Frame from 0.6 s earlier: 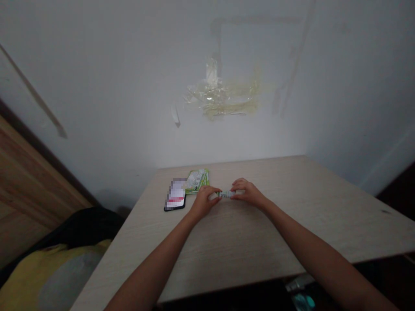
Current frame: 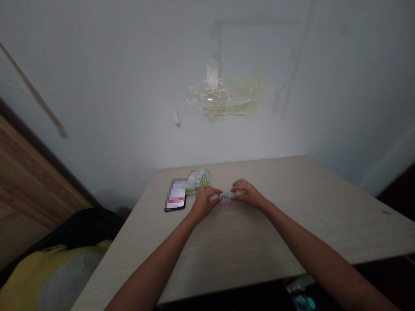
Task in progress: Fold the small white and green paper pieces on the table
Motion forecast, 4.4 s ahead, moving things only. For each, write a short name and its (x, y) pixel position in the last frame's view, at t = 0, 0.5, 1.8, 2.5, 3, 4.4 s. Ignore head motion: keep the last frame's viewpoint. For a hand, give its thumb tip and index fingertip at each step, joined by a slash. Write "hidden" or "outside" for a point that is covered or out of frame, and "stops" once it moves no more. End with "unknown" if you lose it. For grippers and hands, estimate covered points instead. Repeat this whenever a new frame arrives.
small folded white and green paper: (226, 196) (227, 195) (247, 180) (248, 179) stops
white and green printed paper sheet: (197, 181) (197, 181) (197, 181) (197, 181) (197, 180) (211, 183)
left hand: (220, 199)/(222, 193) (220, 198)/(223, 191) (220, 199)/(223, 192) (220, 199)/(223, 192) (211, 192)/(210, 186) (216, 192)/(216, 192)
right hand: (230, 199)/(230, 194) (229, 197)/(226, 194) (247, 183)/(247, 185) (248, 183)/(247, 178) (229, 198)/(223, 193) (231, 197)/(225, 187)

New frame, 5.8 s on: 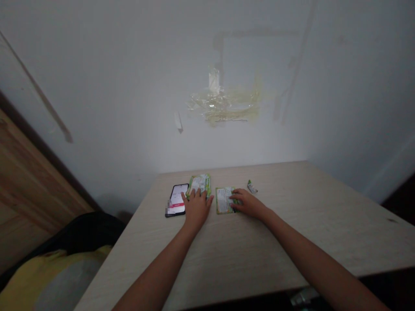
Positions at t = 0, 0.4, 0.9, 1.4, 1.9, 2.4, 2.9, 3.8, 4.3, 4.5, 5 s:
left hand: (212, 197)/(207, 192) (227, 212)/(225, 202) (226, 212)/(225, 205) (222, 203)/(224, 201) (221, 204)/(224, 192) (222, 206)/(225, 204) (224, 208)/(226, 205) (221, 206)/(223, 205) stops
right hand: (232, 205)/(229, 198) (234, 216)/(228, 199) (233, 212)/(228, 201) (233, 204)/(231, 202) (233, 198)/(231, 192) (231, 205)/(229, 202) (235, 198)/(232, 195) (234, 200)/(229, 197) stops

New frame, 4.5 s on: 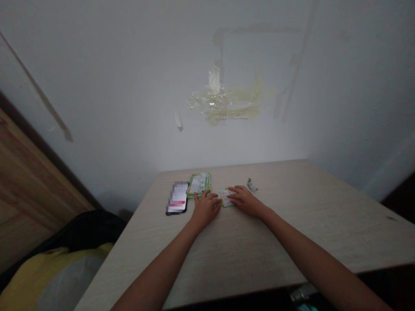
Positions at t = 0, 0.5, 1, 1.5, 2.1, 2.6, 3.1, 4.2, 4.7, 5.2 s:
right hand: (232, 201)/(227, 198) (233, 200)/(228, 192) (232, 201)/(227, 194) (232, 201)/(226, 195) (232, 201)/(226, 196) (231, 201)/(226, 197) (231, 202)/(226, 197) (232, 201)/(228, 197) (234, 199)/(233, 201) (237, 200)/(234, 202)

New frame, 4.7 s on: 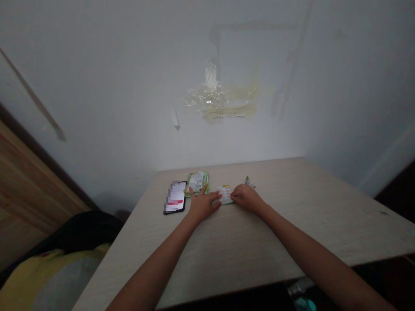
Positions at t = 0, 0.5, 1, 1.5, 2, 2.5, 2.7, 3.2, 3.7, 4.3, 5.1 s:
right hand: (232, 198)/(231, 199) (234, 198)/(232, 200) (236, 202)/(241, 209) (234, 197)/(231, 196) (234, 202)/(238, 208) (236, 204)/(240, 209) (236, 205)/(238, 209) (232, 201)/(227, 199) (230, 196)/(227, 195) (229, 192)/(226, 189) (232, 196)/(228, 195)

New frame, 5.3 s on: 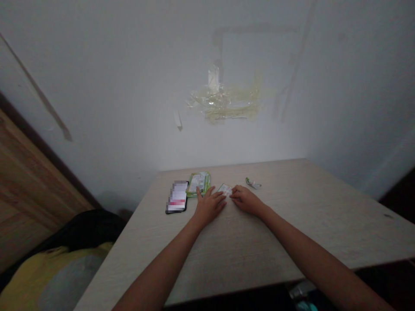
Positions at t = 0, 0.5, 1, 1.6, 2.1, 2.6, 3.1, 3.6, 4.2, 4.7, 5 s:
left hand: (226, 203)/(228, 197) (226, 204)/(228, 198) (225, 203)/(227, 196) (222, 197)/(223, 190) (222, 197)/(223, 193) (222, 201)/(225, 197) (224, 204)/(228, 202) (227, 206)/(230, 205) (228, 206)/(229, 208) (226, 208)/(231, 205) (223, 207)/(230, 200)

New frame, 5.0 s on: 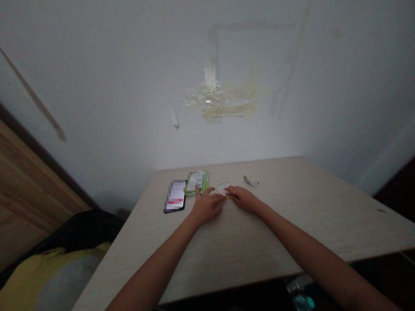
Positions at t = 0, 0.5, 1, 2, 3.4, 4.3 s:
left hand: (220, 205)/(228, 197) (217, 200)/(223, 183) (218, 197)/(220, 181) (219, 197)/(221, 192) (223, 203)/(225, 200) (224, 202)/(227, 202)

